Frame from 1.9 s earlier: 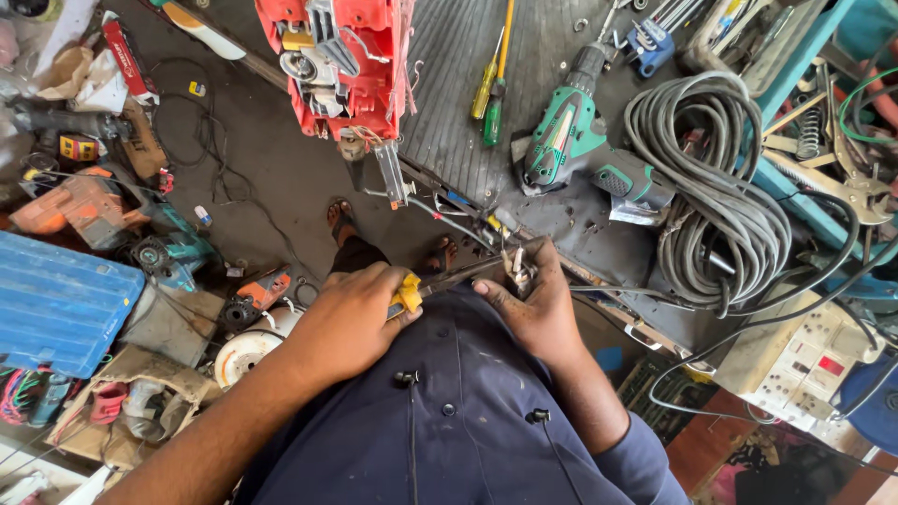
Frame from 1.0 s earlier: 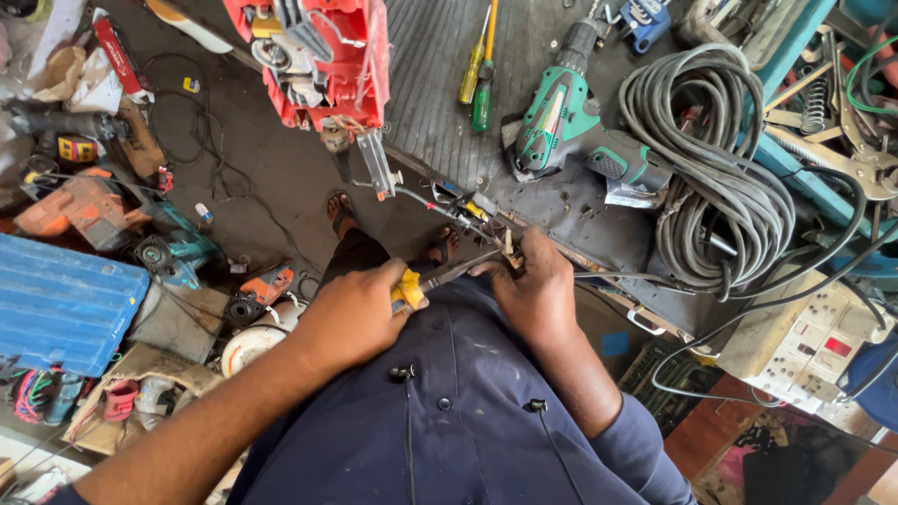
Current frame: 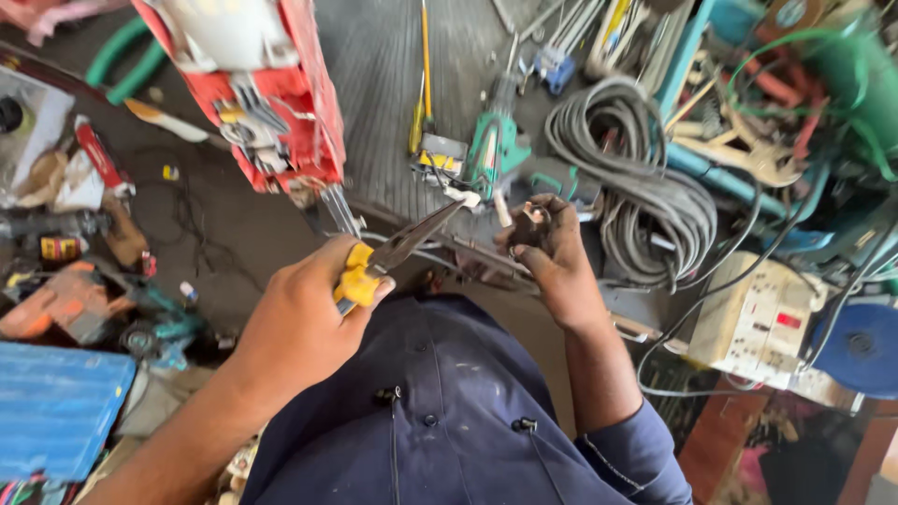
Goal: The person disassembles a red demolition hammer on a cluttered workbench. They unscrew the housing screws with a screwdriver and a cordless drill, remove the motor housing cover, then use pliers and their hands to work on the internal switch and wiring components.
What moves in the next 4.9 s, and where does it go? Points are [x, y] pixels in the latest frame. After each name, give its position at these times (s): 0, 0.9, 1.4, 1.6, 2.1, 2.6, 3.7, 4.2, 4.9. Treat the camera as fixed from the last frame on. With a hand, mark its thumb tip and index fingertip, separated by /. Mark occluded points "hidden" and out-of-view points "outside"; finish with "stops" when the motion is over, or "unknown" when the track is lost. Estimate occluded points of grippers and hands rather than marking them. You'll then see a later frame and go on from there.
yellow-handled needle-nose pliers: [373, 265] [60, 226] [140, 169] [97, 155] [46, 171] [75, 22] outside stops
black trigger switch with yellow label and wires: [439, 156] [45, 162] [138, 110] [136, 73] [63, 133] [258, 276] [274, 266] [309, 270] [279, 250]
small dark switch part with metal terminals: [529, 227] outside hidden hidden hidden hidden hidden hidden hidden
left hand: [384, 283]/[359, 269] [56, 197]/[55, 147] [143, 158]/[150, 115] [102, 157]/[109, 99] outside/[38, 139] [53, 54]/outside [240, 252]/[257, 215] [255, 194]/[240, 174] [249, 203]/[252, 194]
right hand: [514, 249]/[530, 204] outside unknown

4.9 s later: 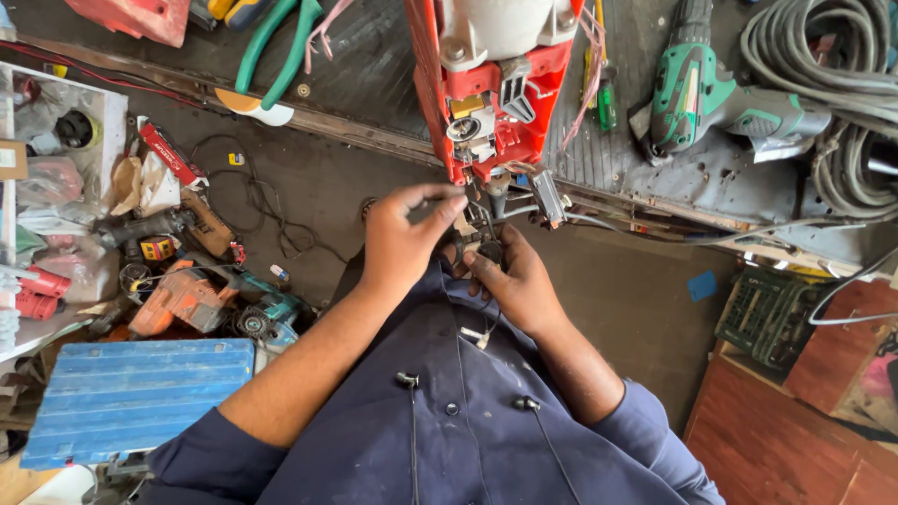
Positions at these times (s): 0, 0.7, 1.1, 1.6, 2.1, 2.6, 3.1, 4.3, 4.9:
yellow-handled needle-nose pliers: [236, 7] [236, 7] [236, 7] [236, 7] [236, 7] [236, 7] [236, 7] [201, 41] [372, 210]
black trigger switch with yellow label and wires: [478, 245] [485, 230] [485, 230] [482, 232] [482, 234] [482, 222] [480, 220] [483, 216] [486, 213]
left hand: [462, 204]/[457, 192] [474, 188]/[477, 187] [474, 187]/[479, 185] [474, 192]/[477, 191] [471, 191]/[474, 186] [467, 191]/[470, 192] [468, 193]/[471, 192] [235, 86]/[209, 67] [374, 237]/[386, 194]
right hand: [469, 256]/[473, 241] [471, 249]/[499, 241] [468, 245]/[498, 240] [467, 243]/[482, 243] [465, 243]/[492, 246] [464, 236]/[489, 237] [463, 239]/[492, 231] [465, 229]/[493, 226] [471, 227]/[495, 227]

